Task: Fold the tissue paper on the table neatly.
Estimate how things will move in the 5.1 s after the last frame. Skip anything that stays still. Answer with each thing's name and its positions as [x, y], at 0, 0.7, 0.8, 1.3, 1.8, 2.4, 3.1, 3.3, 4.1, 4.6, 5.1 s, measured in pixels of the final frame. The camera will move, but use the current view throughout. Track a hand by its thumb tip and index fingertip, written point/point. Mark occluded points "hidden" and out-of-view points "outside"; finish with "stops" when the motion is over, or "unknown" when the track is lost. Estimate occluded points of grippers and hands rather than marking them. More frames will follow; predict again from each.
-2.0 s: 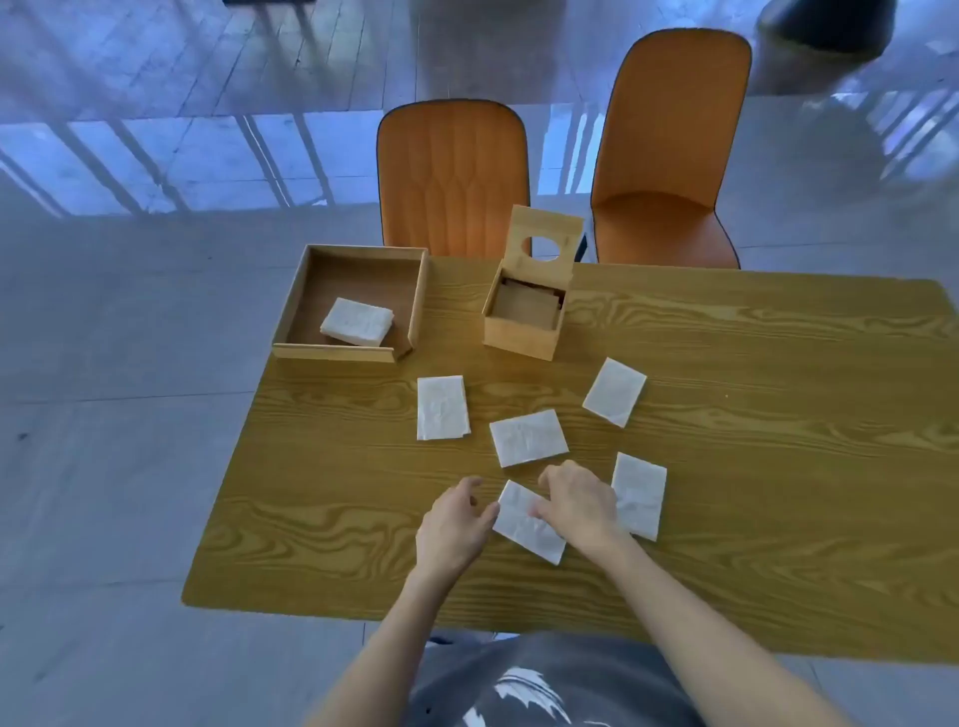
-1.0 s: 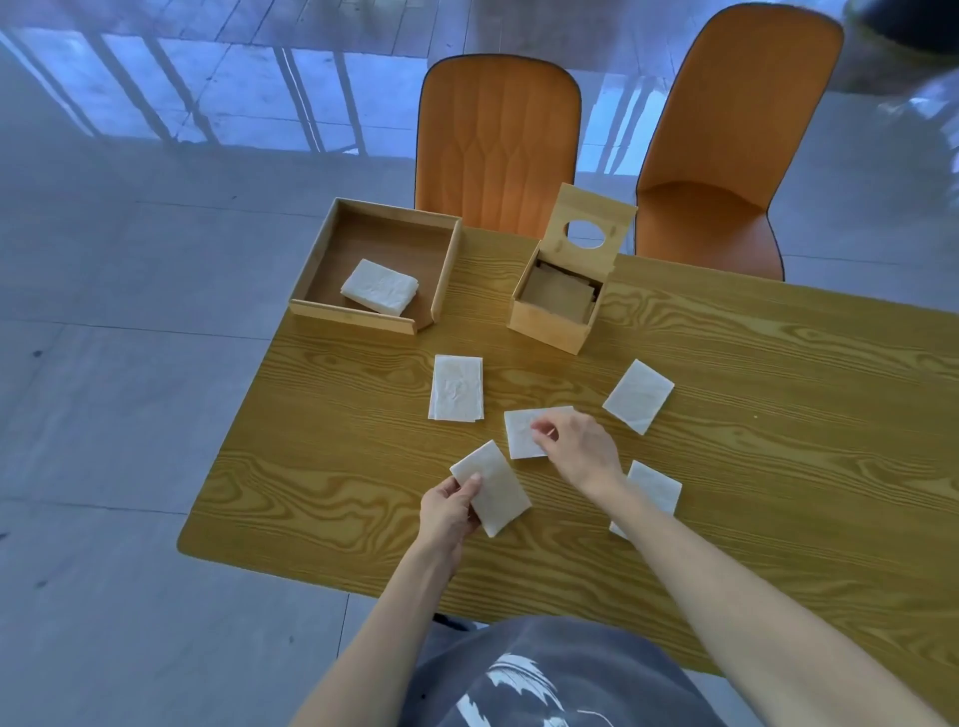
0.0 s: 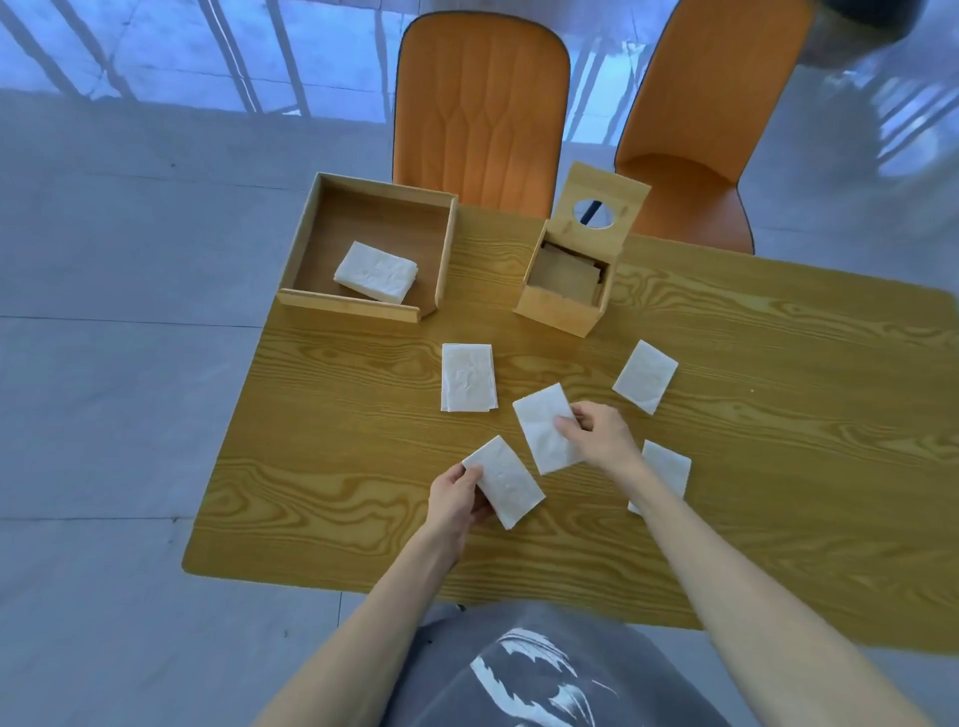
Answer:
folded white tissue: [503, 481] [495, 480] [491, 478] [459, 477] [459, 474] [461, 489] [492, 473] [519, 471] [582, 472] [569, 473] [569, 459]
folded white tissue: [548, 429] [498, 474] [492, 472] hidden hidden hidden hidden hidden hidden hidden hidden
folded white tissue: [468, 378] [468, 378] [468, 378] [466, 377] [461, 382] [473, 462] hidden hidden hidden hidden hidden
folded white tissue: [664, 474] [664, 474] [664, 474] [664, 474] [664, 474] [664, 474] [664, 474] [664, 474] [657, 476] [610, 450] [576, 457]
left hand: [478, 467]/[490, 465] [484, 460]/[490, 462] [478, 468]/[480, 461] [440, 464]/[447, 459] [439, 463]/[449, 456] [441, 465]/[454, 460] [487, 467]/[489, 460] [507, 461]/[512, 453] [565, 454]/[572, 451] [559, 449]/[570, 446] [565, 441]/[564, 437]
right hand: [558, 419]/[562, 433] [496, 467]/[507, 461] [492, 452]/[506, 444] [473, 378]/[507, 374] [478, 390]/[485, 381] [487, 463]/[486, 443] [515, 470]/[527, 455] [575, 462]/[580, 459] [665, 476]/[684, 480] [615, 450]/[626, 435] [574, 454]/[581, 450]

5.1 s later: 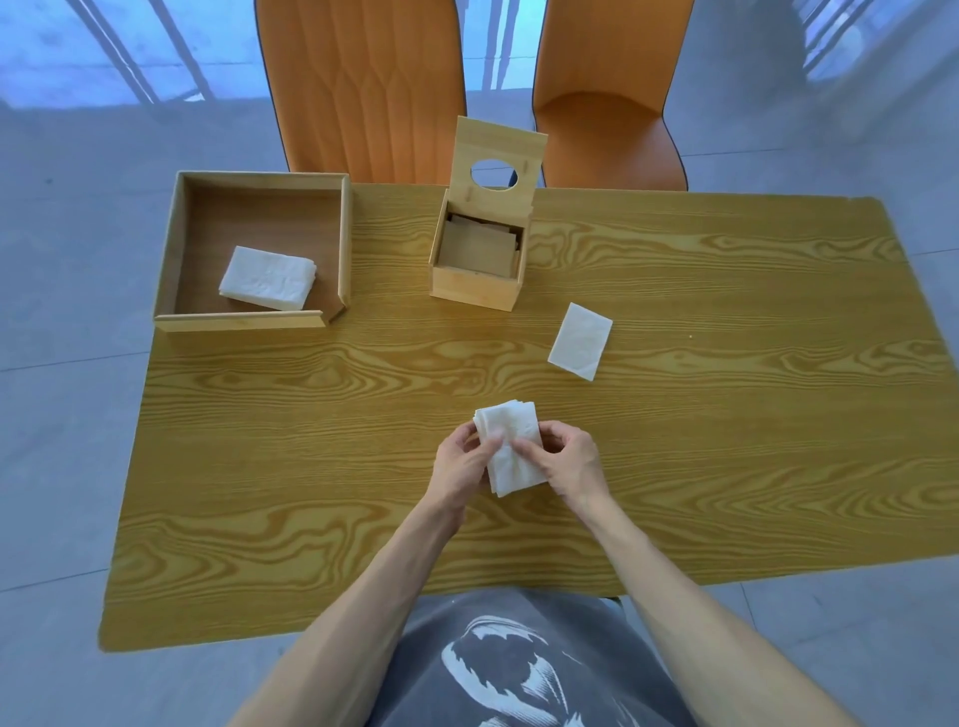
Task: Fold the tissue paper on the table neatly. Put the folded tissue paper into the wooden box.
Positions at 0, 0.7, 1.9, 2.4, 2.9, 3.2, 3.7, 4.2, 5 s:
folded white tissue: [508, 447] [494, 423] [484, 432] [490, 414] [476, 423] [476, 420] [479, 406] [491, 255] [481, 246]
folded white tissue: [580, 342] [580, 338] [488, 429] hidden hidden hidden hidden hidden hidden
left hand: [499, 430]/[500, 425] [479, 416]/[476, 402] [485, 423]/[472, 415] [469, 429]/[463, 407] [444, 438]/[453, 417] [448, 432]/[456, 414] [453, 418]/[454, 399] [466, 228]/[459, 228] [448, 230]/[424, 218]
right hand: [511, 441]/[521, 434] [575, 357]/[597, 370] [503, 451]/[509, 444] [502, 431]/[512, 416] [498, 438]/[497, 423] [496, 430]/[498, 418] [504, 414]/[506, 399] [527, 251]/[527, 255] [512, 233]/[524, 227]

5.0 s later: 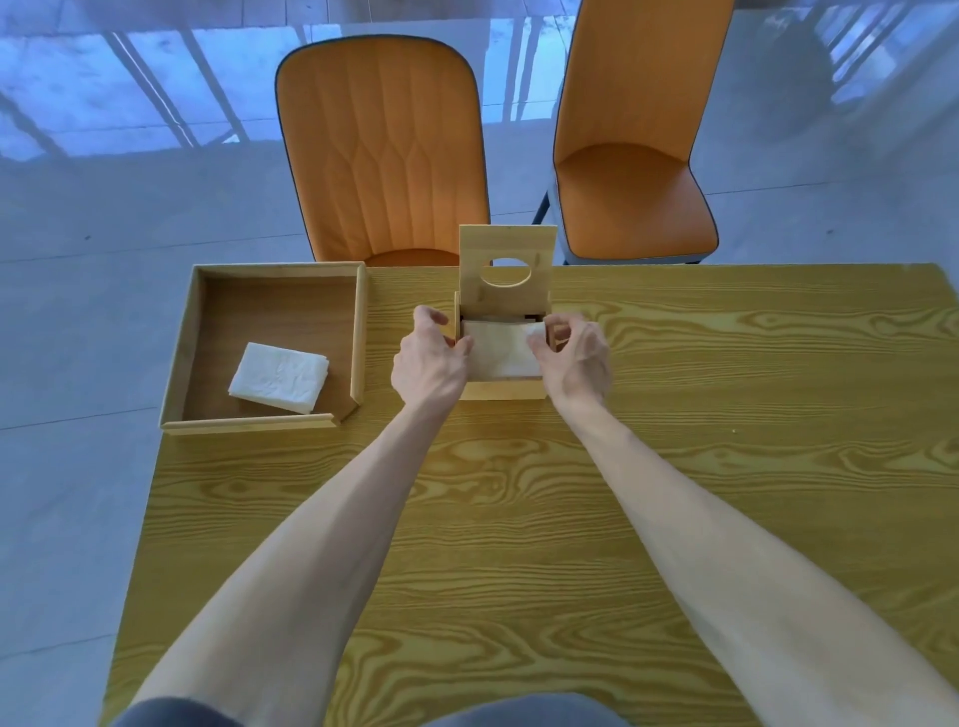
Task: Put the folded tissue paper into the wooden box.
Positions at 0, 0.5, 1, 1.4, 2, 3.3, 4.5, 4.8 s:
thick stack of white tissues: [279, 376] [279, 376] [279, 376] [276, 377] [271, 377] [303, 369] [508, 346] [505, 347]
left hand: [466, 333]/[441, 318] [448, 320]/[437, 322] [242, 346]/[216, 330] [247, 361]/[215, 340] [269, 376]/[260, 379] [291, 369]/[286, 352] [475, 320]/[469, 313] [469, 319]/[465, 314]
right hand: [535, 333]/[548, 324] [525, 331]/[543, 309] [326, 368]/[332, 356] [289, 389]/[300, 378] [288, 390]/[292, 381] [353, 364]/[353, 351] [546, 330]/[552, 324] [544, 326]/[548, 326]

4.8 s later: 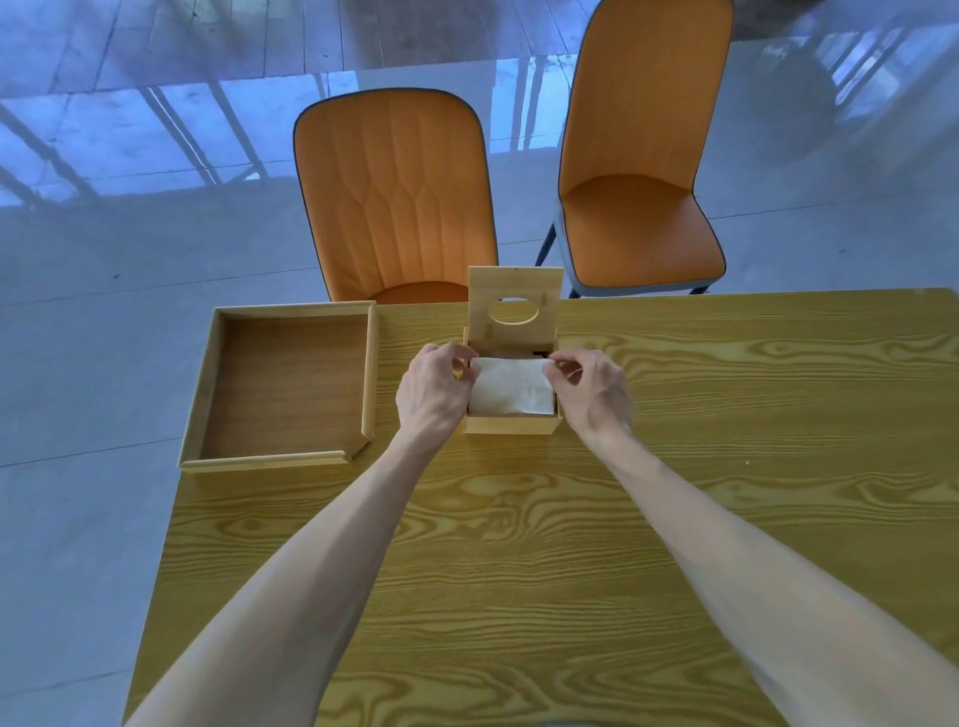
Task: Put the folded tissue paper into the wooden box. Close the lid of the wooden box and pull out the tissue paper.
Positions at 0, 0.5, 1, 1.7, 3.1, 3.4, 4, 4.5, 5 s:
wooden box lid with oval hole: [514, 309] [514, 309] [514, 308] [515, 315] [514, 360] [513, 371] stops
left hand: [476, 357]/[472, 351] [478, 357]/[458, 322] [461, 260]/[466, 312] [469, 281]/[474, 320] [468, 372]/[468, 353] [474, 404]/[463, 379] [477, 411]/[461, 380] [491, 397]/[458, 366] [490, 396]/[459, 369]
right hand: [550, 361]/[554, 360] [544, 355]/[568, 327] [569, 255]/[559, 306] [559, 278]/[559, 317] [564, 382]/[565, 375] [559, 404]/[567, 391] [554, 404]/[569, 380] [492, 369]/[495, 362] [505, 363]/[511, 368]

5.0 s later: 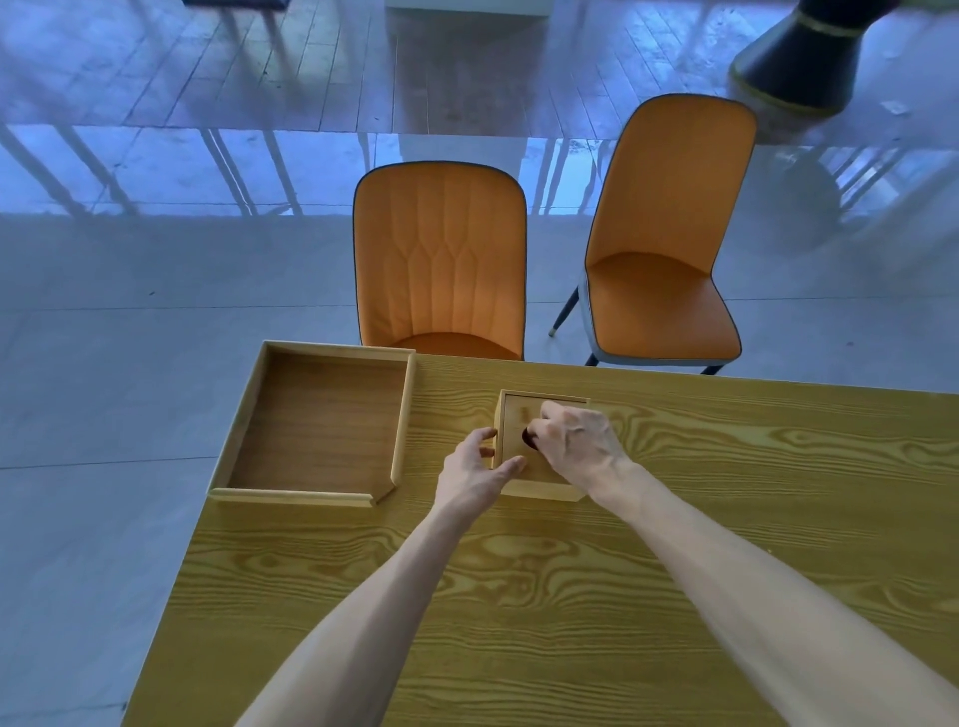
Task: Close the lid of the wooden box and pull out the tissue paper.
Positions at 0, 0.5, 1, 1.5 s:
right hand: [540, 423]/[544, 429] [546, 425]/[549, 425] [559, 438]/[562, 435] [546, 433]/[560, 419]

